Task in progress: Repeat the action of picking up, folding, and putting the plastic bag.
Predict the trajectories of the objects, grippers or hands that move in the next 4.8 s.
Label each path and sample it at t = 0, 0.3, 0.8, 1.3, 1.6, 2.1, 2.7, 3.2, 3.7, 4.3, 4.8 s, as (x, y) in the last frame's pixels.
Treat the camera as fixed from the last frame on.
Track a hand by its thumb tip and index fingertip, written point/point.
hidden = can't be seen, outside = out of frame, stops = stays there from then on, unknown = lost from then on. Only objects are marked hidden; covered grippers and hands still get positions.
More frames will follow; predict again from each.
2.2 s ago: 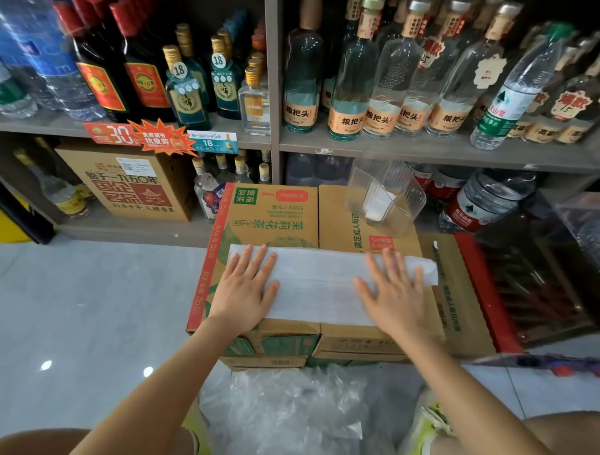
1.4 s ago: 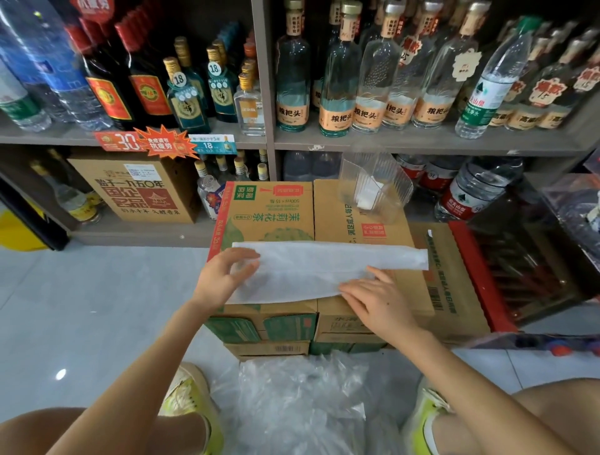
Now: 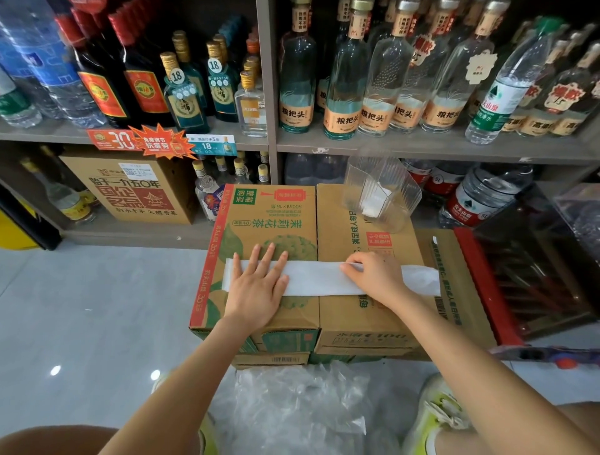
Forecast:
white plastic bag: (326, 279) (329, 279) (332, 279) (329, 289) (332, 289) (340, 282) (308, 266) (307, 255) (293, 284) (305, 282) (322, 288)
left hand: (285, 273)/(284, 247) (293, 281)/(288, 248) (296, 283)/(290, 249) (272, 274)/(269, 245) (291, 280)/(288, 257) (332, 300)/(317, 294) (311, 288)/(298, 251) (312, 295)/(294, 263) (271, 248)/(255, 243) (281, 237)/(268, 230) (315, 273)/(313, 248)
right hand: (342, 260)/(342, 264) (306, 274)/(303, 250) (393, 281)/(393, 256) (358, 282)/(366, 265) (357, 281)/(367, 279) (358, 262)/(344, 257) (323, 272)/(329, 281) (321, 269)/(319, 272) (317, 292)/(318, 298) (328, 280)/(325, 273) (339, 270)/(332, 261)

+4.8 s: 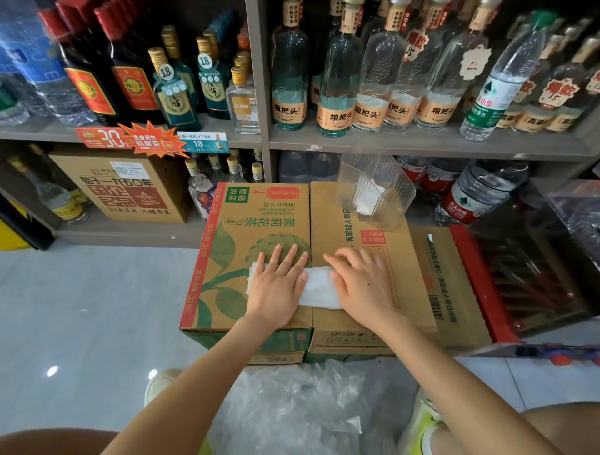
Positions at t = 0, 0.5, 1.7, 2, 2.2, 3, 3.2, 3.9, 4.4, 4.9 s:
white plastic bag: (315, 287) (315, 285) (310, 280) (310, 289) (308, 282) (310, 260) (308, 285) (313, 260) (345, 249) (369, 225)
left hand: (307, 272)/(306, 247) (314, 278)/(310, 260) (288, 273)/(273, 250) (318, 277)/(314, 265) (307, 272)/(306, 269) (298, 257)/(298, 256) (282, 239)/(301, 262) (306, 260)/(300, 247) (321, 233)/(335, 234) (366, 226)/(363, 211)
right hand: (332, 269)/(326, 260) (322, 284)/(325, 257) (344, 275)/(348, 274) (344, 257)/(349, 248) (336, 247)/(342, 237) (318, 263)/(322, 249) (325, 266)/(322, 264) (327, 265)/(328, 249) (361, 247)/(358, 239) (382, 230)/(380, 216)

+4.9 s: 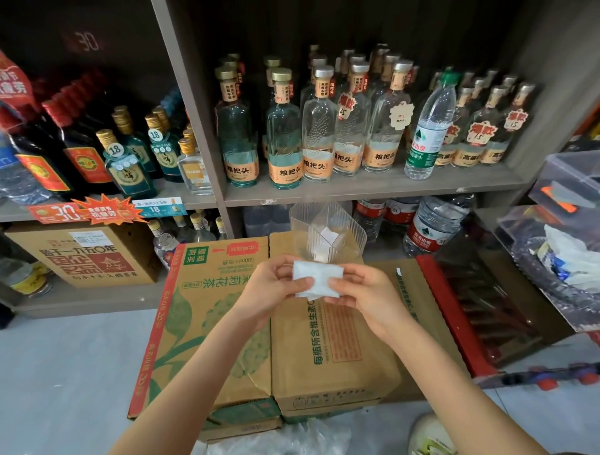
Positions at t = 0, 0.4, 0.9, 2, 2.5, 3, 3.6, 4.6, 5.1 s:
white plastic bag: (318, 280) (345, 225) (329, 242) (319, 260) (322, 262) (322, 256) (319, 250) stops
clear plastic container: (328, 234) (326, 234) (320, 239) (307, 252) (309, 257) (313, 251) (319, 239) stops
left hand: (313, 282)/(309, 266) (307, 214)/(285, 207) (310, 248)/(293, 226) (310, 271)/(285, 237) (310, 277)/(285, 241) (307, 270)/(284, 237) (290, 233)/(272, 216) (199, 353)/(190, 331) (200, 353)/(189, 330)
right hand: (329, 284)/(328, 269) (359, 226)/(357, 212) (333, 225)/(326, 215) (324, 248)/(325, 240) (314, 261)/(316, 239) (317, 254)/(321, 232) (340, 266)/(342, 245) outside/(352, 444) outside

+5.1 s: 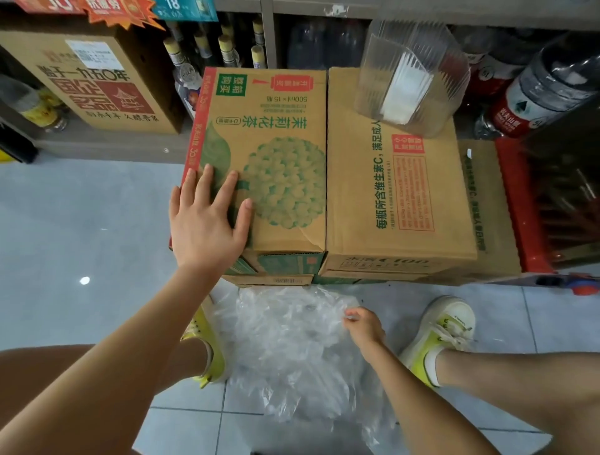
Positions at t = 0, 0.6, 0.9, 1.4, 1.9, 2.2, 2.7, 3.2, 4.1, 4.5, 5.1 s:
translucent plastic bag: (336, 321) (325, 316) (336, 318) (354, 304) (341, 301) (380, 278) (353, 289) (377, 335) (354, 325) (328, 276) (335, 236)
left hand: (245, 197)/(229, 173) (244, 199)/(229, 173) (246, 197)/(231, 173) (325, 243)/(320, 207) (346, 216)/(321, 106) (482, 222)/(394, 108) (294, 156)/(301, 132) (357, 214)/(346, 172) (369, 281)/(342, 166) (314, 166)/(296, 171) (171, 128)/(205, 145)
right hand: (343, 317)/(343, 313) (338, 301)/(339, 303) (345, 290)/(351, 294) (394, 232)/(387, 232) (418, 181)/(435, 190) (406, 127)/(423, 142) (368, 212)/(377, 193) (365, 215)/(356, 202) (348, 191)/(342, 198) (379, 263)/(381, 167) (471, 212)/(429, 210)

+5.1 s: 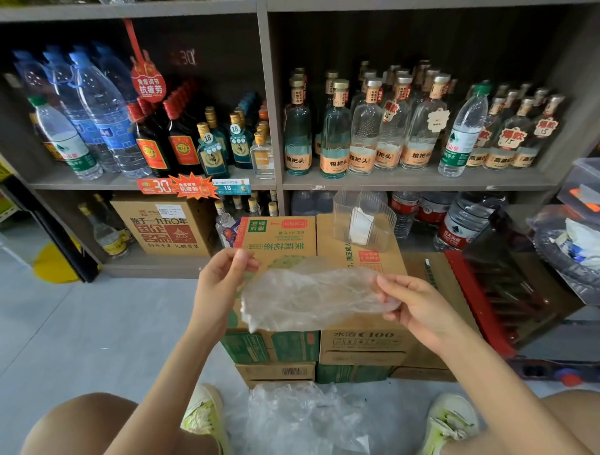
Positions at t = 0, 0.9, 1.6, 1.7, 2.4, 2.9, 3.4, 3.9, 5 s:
translucent plastic bag: (314, 296) (340, 311) (304, 280) (303, 283) (299, 275) (298, 278) (299, 281) (304, 281) (305, 287)
left hand: (246, 251)/(256, 257) (281, 283)/(282, 283) (237, 238)/(244, 248) (235, 231)/(242, 239) (245, 237)/(238, 258) (262, 306)/(259, 315) (254, 307)/(246, 300) (257, 299)/(254, 303) (248, 310)/(252, 297)
right hand: (375, 282)/(363, 285) (393, 273)/(388, 270) (389, 267)/(384, 264) (389, 253)/(382, 248) (350, 289)/(356, 279) (349, 301)/(352, 289) (362, 302)/(363, 288) (367, 307)/(368, 293) (363, 305)/(369, 292)

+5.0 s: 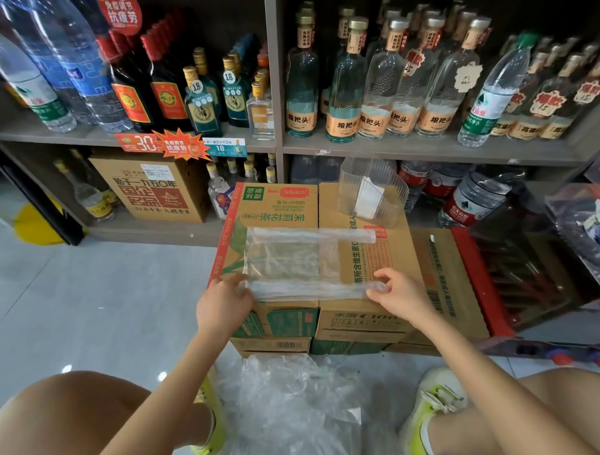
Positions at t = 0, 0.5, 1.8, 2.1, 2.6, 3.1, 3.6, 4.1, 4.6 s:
translucent plastic bag: (305, 265) (299, 256) (301, 279) (300, 267) (301, 266) (301, 265) (320, 267) (312, 265) (306, 268)
left hand: (242, 287)/(246, 273) (280, 253)/(272, 231) (258, 272)/(269, 283) (263, 261)/(260, 266) (261, 252)/(258, 249) (294, 265)/(285, 241) (300, 270)/(289, 239) (299, 268)/(290, 242) (273, 262)/(272, 261)
right hand: (367, 286)/(374, 272) (293, 276)/(297, 252) (327, 303)/(324, 301) (325, 259)/(322, 266) (326, 246)/(326, 258) (306, 262)/(308, 242) (370, 271)/(376, 249) (334, 284)/(331, 281) (338, 259)/(332, 260)

